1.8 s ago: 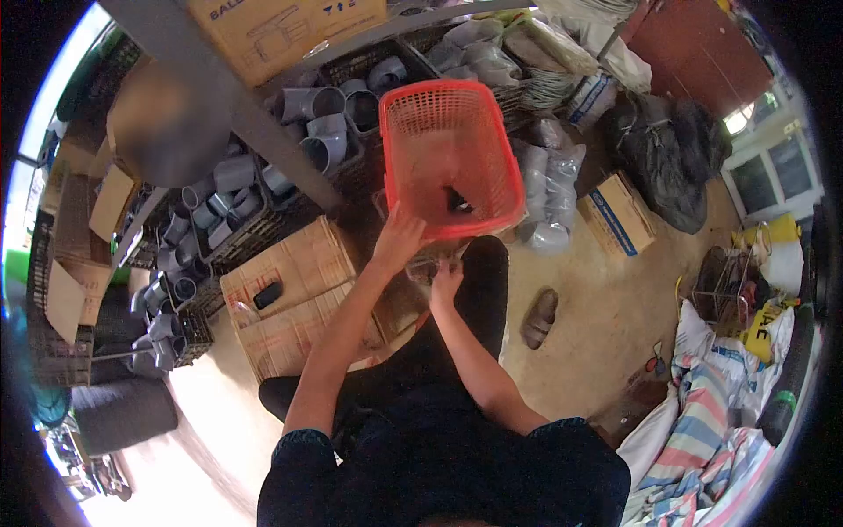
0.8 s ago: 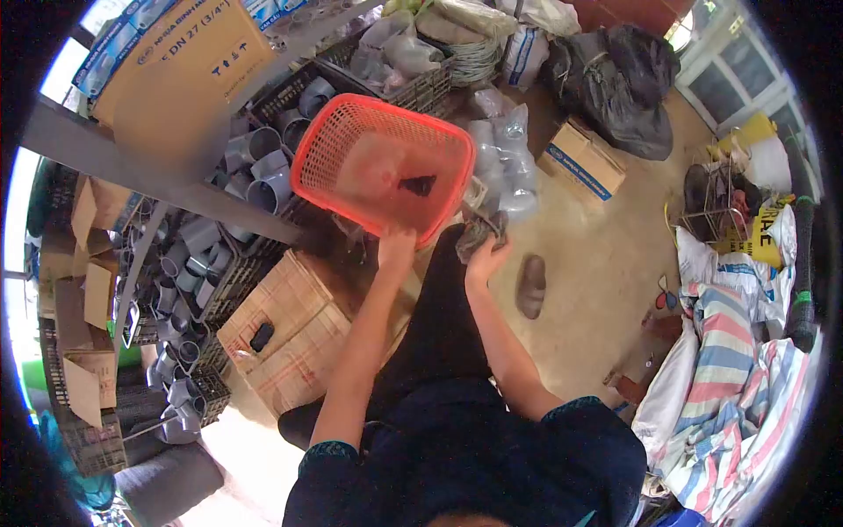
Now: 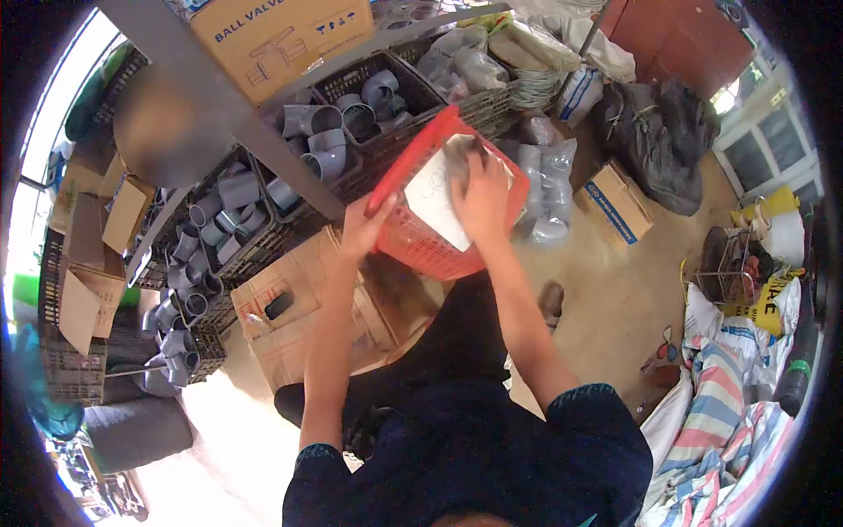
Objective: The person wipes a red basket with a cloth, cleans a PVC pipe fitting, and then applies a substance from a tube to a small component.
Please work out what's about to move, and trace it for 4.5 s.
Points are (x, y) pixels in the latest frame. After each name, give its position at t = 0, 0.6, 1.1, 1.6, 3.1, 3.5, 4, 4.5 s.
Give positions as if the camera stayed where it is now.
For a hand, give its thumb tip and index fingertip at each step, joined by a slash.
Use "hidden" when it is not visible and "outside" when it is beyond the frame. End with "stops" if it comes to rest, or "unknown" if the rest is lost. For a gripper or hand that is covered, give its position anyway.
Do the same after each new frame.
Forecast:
red plastic basket: (445, 195) (445, 198) (438, 196) (431, 194) (454, 176) (472, 200) (508, 148) (550, 172)
dark dirty cloth: (464, 158) (460, 197) (468, 181) (483, 156) (373, 230) (500, 301) (327, 225) (374, 179)
left hand: (394, 201)/(393, 198) (390, 204)/(391, 199) (385, 198)/(385, 193) (386, 195)/(383, 192) (379, 251)/(341, 230) (514, 299)/(475, 250) (354, 224)/(319, 209) (387, 198)/(380, 175)
right hand: (462, 177)/(474, 151) (457, 219)/(464, 197) (461, 204)/(464, 180) (479, 168)/(489, 149) (582, 116)/(601, 152) (647, 139)/(641, 194) (712, 135)/(692, 153) (700, 159)/(681, 159)

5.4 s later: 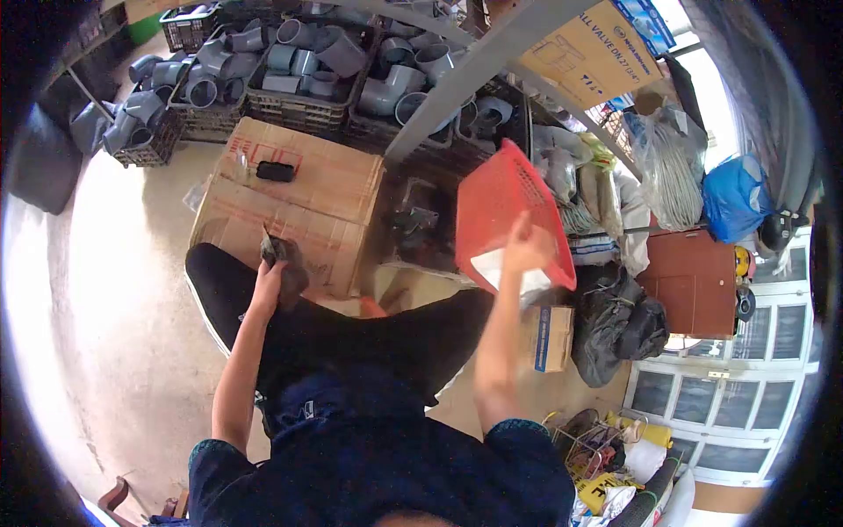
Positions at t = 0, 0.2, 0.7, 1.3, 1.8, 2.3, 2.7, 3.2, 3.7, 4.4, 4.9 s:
red plastic basket: (511, 217) (504, 207) (501, 205) (500, 203) (500, 203) (518, 215) stops
dark dirty cloth: (285, 263) (288, 253) (276, 263) (256, 272) (254, 265) (230, 260) (261, 211) (286, 228) (302, 227) (359, 213) (349, 232)
large grey PVC elbow: (424, 108) (424, 108) (424, 108) (424, 108) (424, 108) (424, 108) (424, 108) (424, 108) (424, 108) (485, 175) (397, 200)
left hand: (284, 259)/(286, 252) (284, 252)/(286, 245) (275, 255)/(279, 244) (255, 260)/(257, 253) (255, 260)/(255, 249) (232, 273)/(226, 255) (246, 196)/(252, 187) (284, 220)/(284, 213) (300, 218)/(294, 216) (357, 209)/(353, 211) (344, 203)/(362, 204)
right hand: (529, 214)/(529, 238) (468, 213)/(480, 228) (466, 248)/(483, 255) (521, 247)/(508, 247) (459, 223)/(466, 212) (469, 251)/(480, 257) (470, 278)/(482, 275) (474, 153)/(475, 167) (434, 127)/(440, 122) (479, 237)/(497, 232) (405, 259)/(413, 240)

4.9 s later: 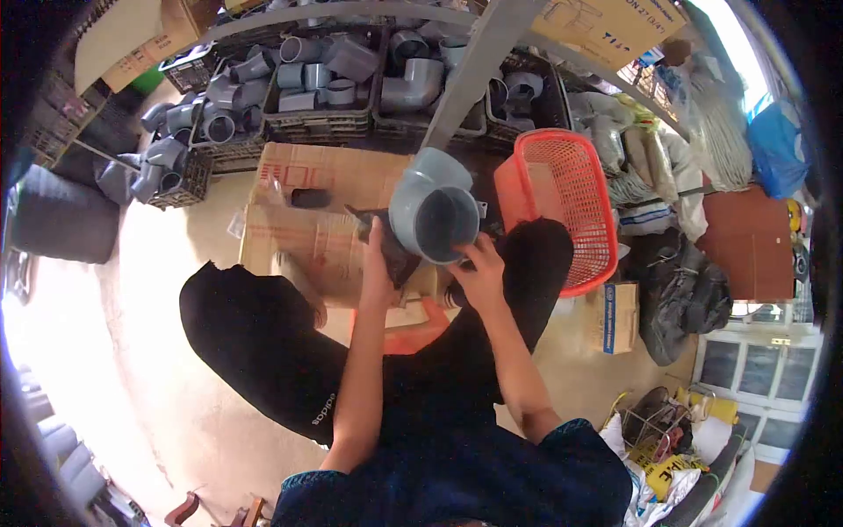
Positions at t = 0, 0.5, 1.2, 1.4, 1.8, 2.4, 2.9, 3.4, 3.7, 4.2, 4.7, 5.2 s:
dark dirty cloth: (389, 248) (416, 282) (452, 241) (486, 225) (473, 231) (468, 225) (463, 221) (431, 220) (456, 199) (428, 207) (396, 218) (389, 210)
large grey PVC elbow: (433, 207) (413, 207) (409, 192) (400, 209) (433, 209) (433, 228) (408, 227) (386, 241) (414, 243) (404, 239) (436, 223) (436, 217)
left hand: (377, 220)/(399, 216) (381, 247)/(399, 232) (405, 255)/(416, 249) (393, 255)/(397, 244) (406, 269)/(408, 257) (404, 261)/(420, 261) (424, 264)/(388, 232) (331, 239)/(371, 223) (366, 241)/(396, 236) (357, 233)/(380, 227) (396, 235)/(385, 225) (391, 231)/(375, 211)
right hand: (452, 266)/(457, 246) (427, 274)/(433, 252) (443, 257)/(459, 227) (494, 234)/(509, 222) (487, 215)/(472, 199) (479, 210)/(457, 199) (471, 223)/(444, 213) (433, 237)/(435, 222) (461, 204)/(439, 203) (441, 220)/(434, 214) (472, 214)/(444, 214) (470, 211)/(447, 208)

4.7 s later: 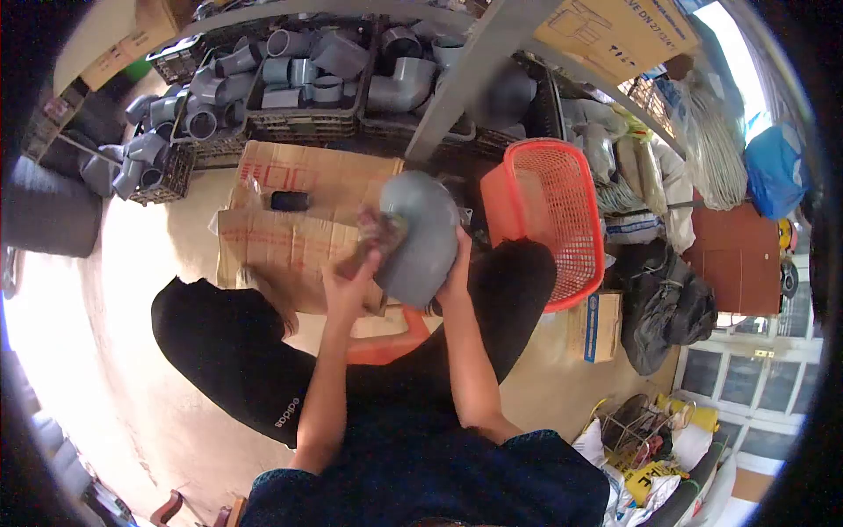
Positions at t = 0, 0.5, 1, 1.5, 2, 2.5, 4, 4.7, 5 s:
dark dirty cloth: (377, 233) (369, 223) (392, 273) (415, 253) (407, 259) (389, 253) (462, 234) (451, 242) (461, 237)
large grey PVC elbow: (419, 237) (419, 231) (421, 232) (470, 213) (556, 231) (531, 231) stops
left hand: (376, 252)/(365, 240) (371, 245)/(355, 222) (411, 272)/(401, 244) (393, 278)/(396, 258) (394, 266)/(390, 253) (385, 251)/(378, 242) (391, 91)/(383, 87) (412, 96)/(403, 91) (405, 89)/(404, 88)
right hand: (456, 229)/(427, 226) (455, 226)/(431, 220) (468, 238)/(441, 217) (529, 224)/(503, 194) (559, 213)/(561, 212) (559, 214)/(561, 211) (465, 239)/(459, 235) (454, 240)/(450, 237) (462, 237)/(459, 235)

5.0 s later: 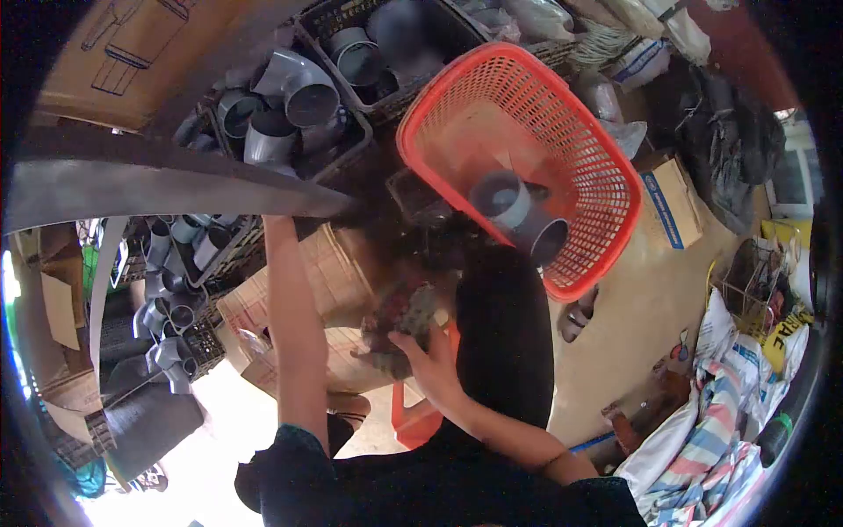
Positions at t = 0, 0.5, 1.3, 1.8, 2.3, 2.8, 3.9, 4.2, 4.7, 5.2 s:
dark dirty cloth: (398, 327) (385, 309) (353, 369) (338, 399) (354, 373) (372, 344) (334, 391) (327, 400) (310, 400) (319, 392)
large grey PVC elbow: hidden (236, 278) (328, 361) (303, 381) (331, 380) (329, 374) (362, 380) (358, 381) (358, 376) (350, 372)
left hand: (264, 161)/(267, 154) (233, 322)/(233, 298) (312, 423)/(320, 403) (317, 405)/(325, 375) (305, 420)/(309, 408) (310, 400)/(314, 385) (322, 388)/(346, 363) (315, 395)/(331, 373) (314, 414)/(310, 398) (404, 390)/(373, 375)
right hand: (393, 336)/(399, 316) (373, 336)/(378, 320) (359, 383)/(366, 317) (350, 421)/(337, 395) (378, 347)/(355, 343) (358, 390)/(367, 342) (369, 357)/(345, 352) (366, 354)/(353, 344) stops

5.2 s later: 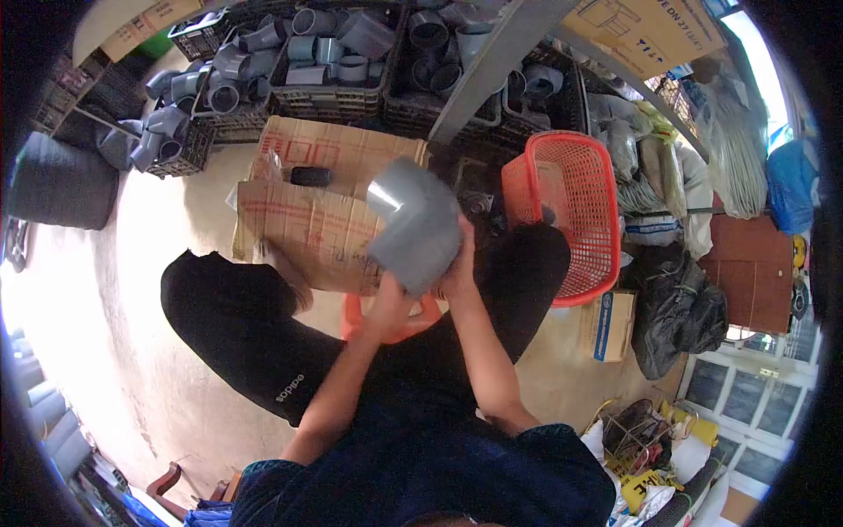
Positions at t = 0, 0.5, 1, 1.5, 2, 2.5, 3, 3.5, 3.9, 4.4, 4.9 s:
dark dirty cloth: (358, 229) (364, 232) (369, 234) (372, 235) (403, 249) (390, 235) (328, 267) (335, 254) stops
large grey PVC elbow: (548, 216) (548, 216) (548, 216) (548, 216) (548, 216) (548, 216) (550, 237) (581, 197) (428, 163) (417, 74) (426, 71)
large grey PVC elbow: (415, 227) (421, 223) (591, 191) (563, 203) stops
left hand: (409, 286)/(395, 257) (416, 267)/(410, 237) (366, 236)/(361, 234) (371, 237)/(365, 234) (379, 230)/(406, 227) (401, 260)/(374, 227) (329, 265)/(320, 255) (339, 252)/(331, 244) stops
right hand: (467, 216)/(437, 206) (462, 220)/(433, 213) (630, 195)/(610, 178) (590, 191)/(582, 184) (397, 262)/(405, 253) (405, 227)/(402, 224) (553, 221)/(556, 224) (591, 217)/(591, 215) (472, 168)/(474, 157) (421, 97)/(429, 92) (557, 232)/(576, 230)

